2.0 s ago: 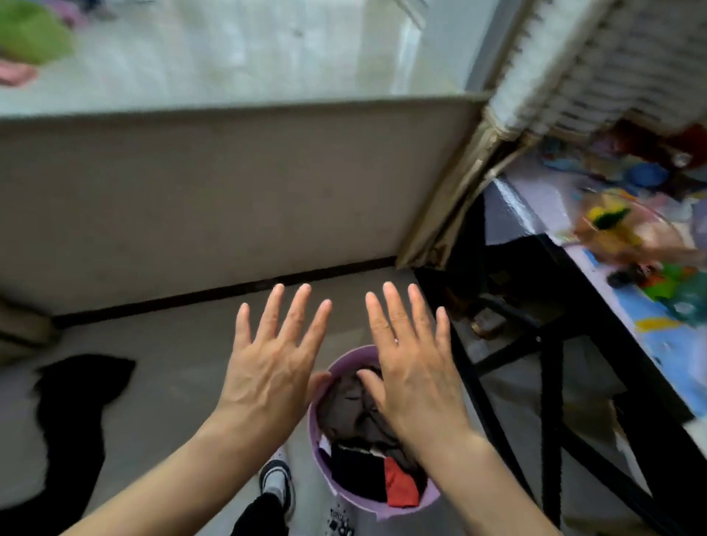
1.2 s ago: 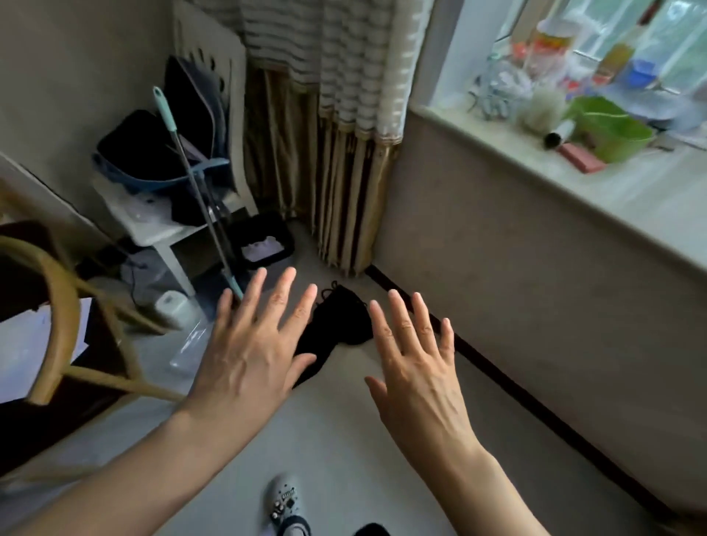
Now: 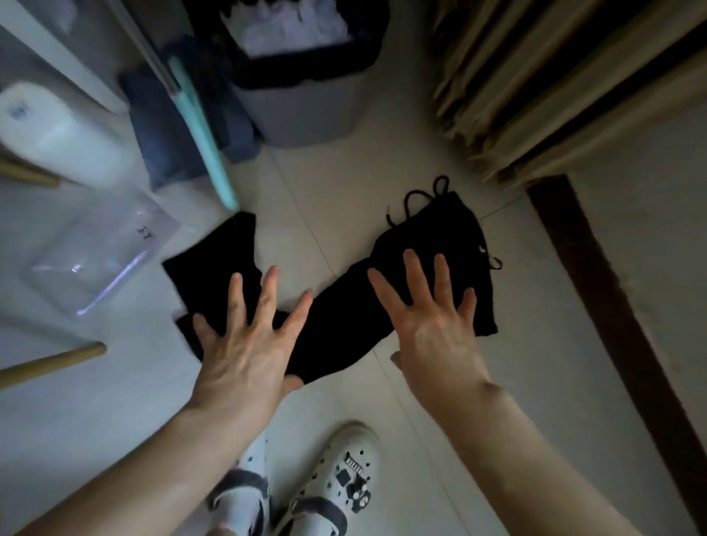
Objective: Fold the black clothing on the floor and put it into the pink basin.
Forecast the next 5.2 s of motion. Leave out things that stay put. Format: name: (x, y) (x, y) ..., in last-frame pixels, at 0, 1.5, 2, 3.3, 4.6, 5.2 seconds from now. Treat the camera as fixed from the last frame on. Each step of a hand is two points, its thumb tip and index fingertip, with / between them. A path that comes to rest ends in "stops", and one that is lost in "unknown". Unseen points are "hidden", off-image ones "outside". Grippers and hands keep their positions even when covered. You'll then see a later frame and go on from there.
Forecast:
black drawstring pants: (342, 315) (401, 322) hidden hidden outside outside

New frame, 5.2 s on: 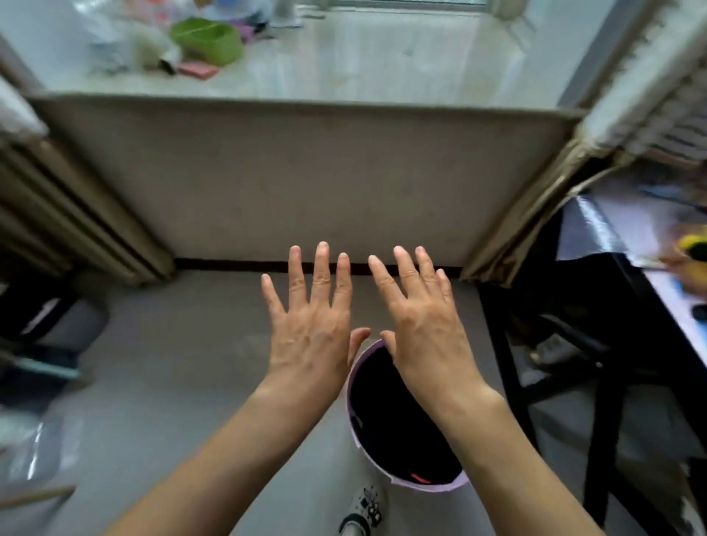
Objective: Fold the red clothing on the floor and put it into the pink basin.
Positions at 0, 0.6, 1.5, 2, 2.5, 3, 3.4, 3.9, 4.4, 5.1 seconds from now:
red quilted garment: hidden outside outside outside outside outside outside outside outside (409, 534)
left hand: (362, 333)/(337, 262) outside unknown
right hand: (391, 339)/(379, 259) outside unknown

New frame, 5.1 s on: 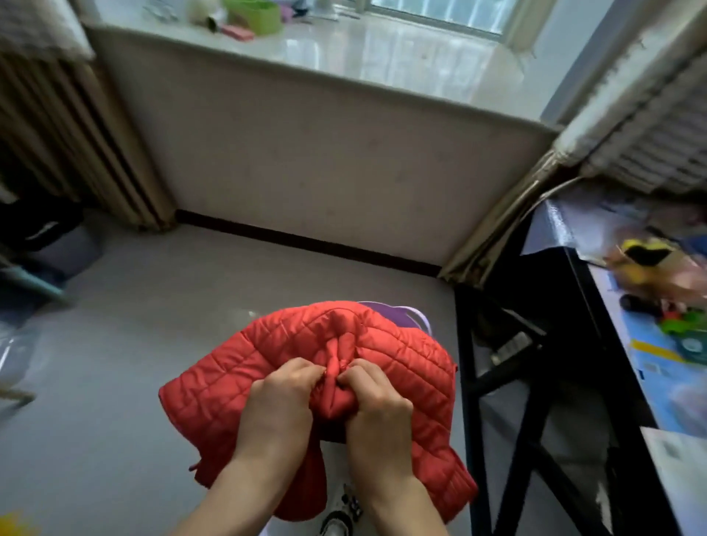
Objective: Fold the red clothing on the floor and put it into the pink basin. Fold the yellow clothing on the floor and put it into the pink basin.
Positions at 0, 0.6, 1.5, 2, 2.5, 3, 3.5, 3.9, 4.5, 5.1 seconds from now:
red quilted garment: (335, 370) (381, 298) (372, 366) stops
left hand: (314, 396)/(329, 385) (361, 313)/(378, 297) (360, 368)/(370, 351) (357, 362)/(365, 333) (357, 305)/(348, 267) (74, 503)/outside unknown
right hand: (344, 386)/(336, 391) (390, 303)/(388, 297) (370, 392)/(370, 369) (379, 368)/(381, 340) (365, 312)/(363, 270) (108, 465)/outside unknown

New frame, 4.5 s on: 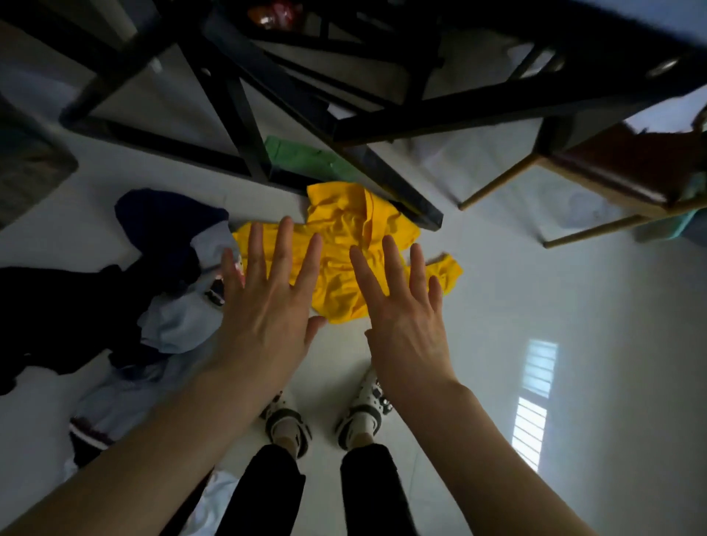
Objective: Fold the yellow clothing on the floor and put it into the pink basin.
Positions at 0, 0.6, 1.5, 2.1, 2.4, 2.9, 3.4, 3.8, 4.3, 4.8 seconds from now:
yellow garment: (342, 252) (342, 252) (346, 268) (351, 261) (412, 200) outside hidden hidden hidden hidden
left hand: (322, 316)/(314, 231) (327, 292)/(329, 243) (327, 278)/(334, 272) (329, 250)/(337, 253) (400, 194)/(420, 196) unknown
right hand: (372, 331)/(360, 249) (350, 292)/(351, 241) (355, 277)/(350, 270) (366, 272)/(365, 262) (503, 248)/(498, 225) unknown

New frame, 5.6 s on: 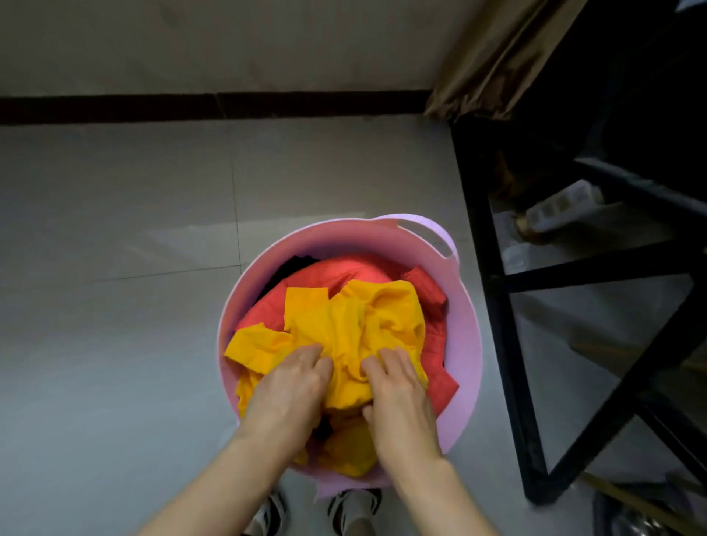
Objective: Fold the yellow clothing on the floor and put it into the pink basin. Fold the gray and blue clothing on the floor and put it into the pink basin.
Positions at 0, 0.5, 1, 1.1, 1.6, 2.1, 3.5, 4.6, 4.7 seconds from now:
yellow garment: (345, 348) (334, 367) (334, 367) (334, 367) (334, 367) hidden hidden hidden hidden
left hand: (304, 425)/(321, 386) (322, 396)/(334, 337) (290, 438)/(292, 311) (253, 443)/(272, 318) unknown
right hand: (372, 400)/(359, 368) (361, 400)/(348, 339) (389, 430)/(380, 302) (442, 474)/(424, 319) unknown

